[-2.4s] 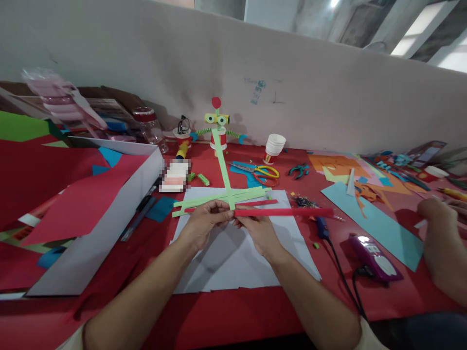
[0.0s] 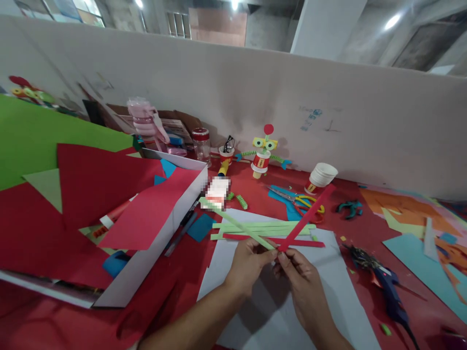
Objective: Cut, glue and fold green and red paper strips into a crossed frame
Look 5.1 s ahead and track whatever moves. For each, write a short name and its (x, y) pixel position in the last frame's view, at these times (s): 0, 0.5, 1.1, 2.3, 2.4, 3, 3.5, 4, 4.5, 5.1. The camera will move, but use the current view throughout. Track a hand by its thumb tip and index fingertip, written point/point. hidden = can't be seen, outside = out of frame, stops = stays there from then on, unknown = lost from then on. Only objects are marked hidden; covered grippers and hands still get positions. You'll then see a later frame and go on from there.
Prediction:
left hand: (284, 252)/(280, 253) (285, 257)/(285, 260) (281, 258)/(278, 269) (282, 250)/(275, 267) (283, 251)/(277, 267) (279, 247)/(276, 260) (283, 254)/(284, 257) (284, 253)/(281, 259) (281, 249)/(276, 256) (282, 253)/(280, 250)
right hand: (280, 254)/(276, 259) (287, 254)/(285, 264) (284, 257)/(281, 266) (283, 252)/(278, 257) (284, 254)/(280, 260) (284, 255)/(281, 246) (288, 249)/(285, 249) (284, 252)/(281, 252) (279, 258)/(277, 250) (280, 257)/(278, 258)

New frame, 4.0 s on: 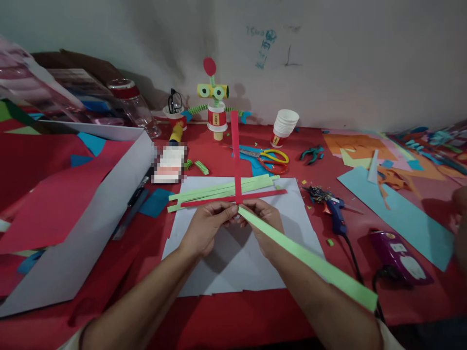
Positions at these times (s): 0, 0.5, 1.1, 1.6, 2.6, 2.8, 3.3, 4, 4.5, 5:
left hand: (239, 207)/(240, 213) (237, 204)/(234, 211) (237, 207)/(237, 204) (240, 209)/(240, 201) (235, 203)/(238, 204) (235, 202)/(237, 207) (238, 206)/(236, 209) (236, 203)/(231, 206) stops

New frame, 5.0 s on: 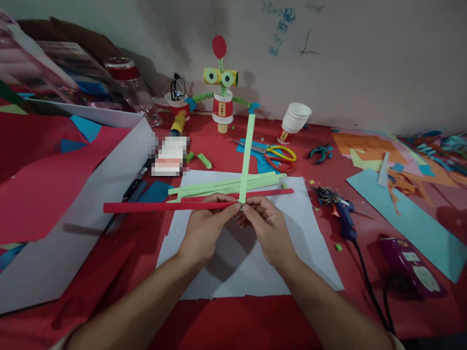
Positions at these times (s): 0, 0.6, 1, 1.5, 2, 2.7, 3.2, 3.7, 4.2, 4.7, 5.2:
right hand: (244, 206)/(244, 205) (246, 205)/(247, 206) (243, 209)/(241, 208) (242, 207)/(237, 217) (247, 201)/(245, 212) (245, 205)/(245, 208) (250, 202)/(244, 206) (243, 212)/(239, 209) (246, 208)/(241, 199) (242, 209)/(242, 204) (247, 204)/(246, 203)

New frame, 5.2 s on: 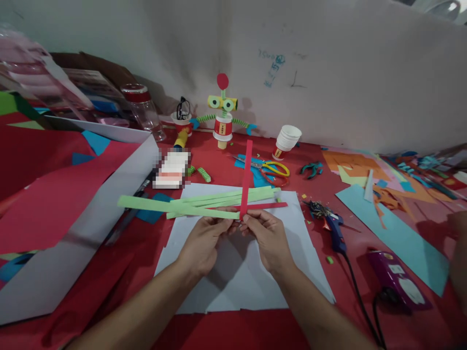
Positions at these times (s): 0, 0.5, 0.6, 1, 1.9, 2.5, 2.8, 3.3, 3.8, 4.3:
joined red and green paper strips: (242, 217) (238, 218) (237, 218) (235, 215) (240, 218) (237, 219) (239, 219) (243, 218) (234, 217) (232, 214)
left hand: (240, 217)/(237, 213) (241, 217)/(235, 213) (240, 217)/(234, 213) (239, 214)/(236, 211) (244, 221)/(244, 221) (241, 220)/(241, 226) (242, 221)/(243, 225) (246, 222)/(248, 227) (239, 214)/(240, 217) (236, 213)/(233, 217)
right hand: (243, 216)/(242, 215) (237, 223)/(237, 216) (237, 223)/(236, 216) (239, 218)/(233, 218) (243, 218)/(241, 220) (240, 219)/(239, 225) (242, 218)/(242, 225) (246, 214)/(245, 220) (247, 215)/(246, 213) (233, 228)/(237, 212)

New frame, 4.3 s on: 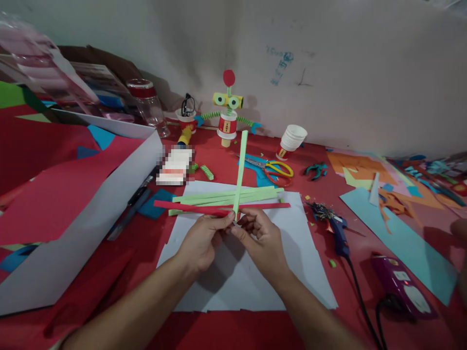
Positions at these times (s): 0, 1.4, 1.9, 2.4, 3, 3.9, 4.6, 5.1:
joined red and green paper strips: (235, 214) (247, 217) (244, 217) (243, 219) (241, 217) (242, 217) (237, 218) (242, 219)
left hand: (239, 214)/(235, 217) (244, 219)/(245, 221) (247, 221)/(244, 223) (247, 218)/(245, 224) (245, 217)/(243, 221) (244, 219)/(239, 219) (240, 215)/(239, 218) (244, 218)/(240, 216)
right hand: (235, 228)/(240, 213) (247, 216)/(248, 216) (245, 219)/(245, 220) (243, 223)/(241, 219) (245, 217)/(239, 226) (244, 219)/(243, 225) (238, 225)/(238, 218) (243, 224)/(241, 220)

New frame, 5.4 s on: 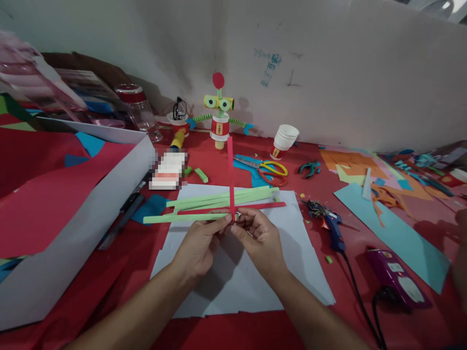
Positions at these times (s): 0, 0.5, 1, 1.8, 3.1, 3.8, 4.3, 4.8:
left hand: (235, 214)/(231, 216) (238, 218)/(232, 217) (237, 218)/(235, 211) (234, 217)/(229, 213) (240, 223)/(241, 220) (236, 218)/(237, 212) (242, 221)/(245, 216) (239, 220)/(237, 213)
right hand: (234, 227)/(237, 213) (237, 222)/(237, 217) (243, 216)/(243, 216) (234, 227)/(231, 218) (236, 224)/(234, 223) (236, 222)/(235, 223) (237, 222)/(235, 227) (236, 225)/(234, 220)

